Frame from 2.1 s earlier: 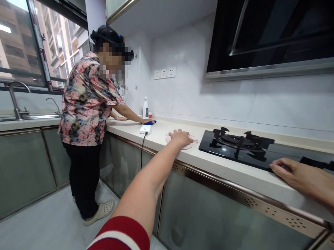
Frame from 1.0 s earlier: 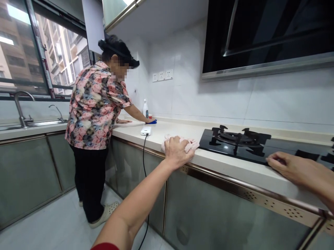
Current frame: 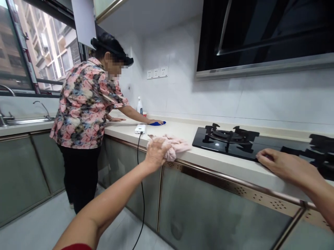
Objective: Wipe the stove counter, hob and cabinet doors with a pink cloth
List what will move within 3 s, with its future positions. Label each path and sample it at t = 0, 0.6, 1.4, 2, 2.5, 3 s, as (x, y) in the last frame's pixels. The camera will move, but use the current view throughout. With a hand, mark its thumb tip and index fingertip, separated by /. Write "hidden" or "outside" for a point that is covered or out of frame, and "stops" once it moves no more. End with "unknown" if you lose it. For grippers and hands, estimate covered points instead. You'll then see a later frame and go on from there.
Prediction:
pink cloth: (170, 147) (194, 153) (213, 145) (187, 141) (198, 154) (187, 147)
left hand: (167, 157)/(173, 146) (204, 166)/(210, 153) (217, 147)/(212, 131) (175, 125)/(176, 129) unknown
right hand: (258, 155)/(259, 160) (255, 155)/(256, 159) (217, 147)/(217, 140) (184, 142)/(184, 138) (200, 156)/(208, 153) (183, 157)/(184, 145)

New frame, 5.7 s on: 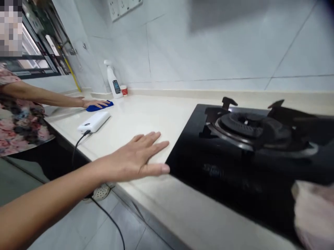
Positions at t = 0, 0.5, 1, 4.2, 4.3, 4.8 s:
left hand: (162, 171)/(168, 142) (160, 182)/(165, 141) (163, 174)/(164, 143) unknown

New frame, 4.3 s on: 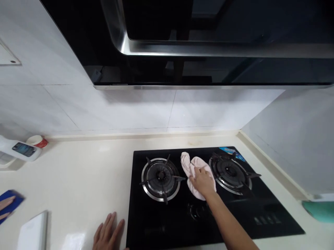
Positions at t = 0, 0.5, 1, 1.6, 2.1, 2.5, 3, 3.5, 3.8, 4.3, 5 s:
pink cloth: (198, 175) (195, 174) hidden hidden hidden (160, 218) (178, 215) (195, 167) (194, 172) (197, 179) (238, 203)
left hand: (127, 245)/(124, 220) (128, 247)/(124, 221) outside/(123, 223) outside/(123, 224) outside/(123, 224) (126, 242)/(123, 220) (126, 242)/(123, 221) (126, 241)/(123, 220) (125, 241)/(123, 220) (123, 238)/(123, 219) (125, 240)/(123, 219)
right hand: (192, 176)/(194, 170) (191, 172)/(189, 162) unknown

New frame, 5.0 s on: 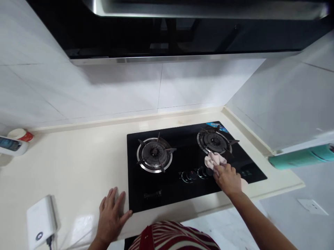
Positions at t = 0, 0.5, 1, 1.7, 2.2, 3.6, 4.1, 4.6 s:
pink cloth: (219, 166) (179, 195) (187, 151) (172, 192) (113, 177) (112, 133) (59, 149) (104, 165)
left hand: (128, 208)/(123, 193) (130, 209)/(124, 193) (130, 210)/(124, 194) (127, 210)/(124, 195) (116, 208)/(109, 197) (115, 136)/(112, 133) (68, 151)/(66, 149) (111, 181)/(114, 176)
right hand: (215, 172)/(216, 168) (173, 194)/(173, 191) (184, 147)/(186, 145) (169, 197)/(169, 194) (105, 173)/(106, 171) unknown

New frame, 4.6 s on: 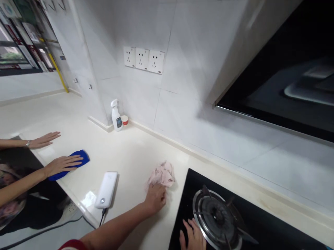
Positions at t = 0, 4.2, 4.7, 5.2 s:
pink cloth: (162, 177) (143, 218) (101, 188) (118, 165)
left hand: (161, 197)/(164, 195) (139, 244)/(146, 220) (99, 197)/(106, 188) (127, 168)/(124, 161)

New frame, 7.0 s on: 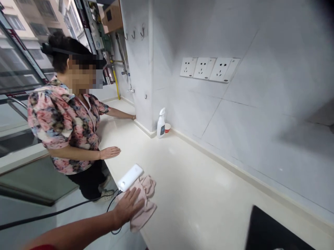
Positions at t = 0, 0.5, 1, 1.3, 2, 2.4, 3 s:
pink cloth: (140, 201) (164, 226) outside outside (242, 194) (227, 243) outside

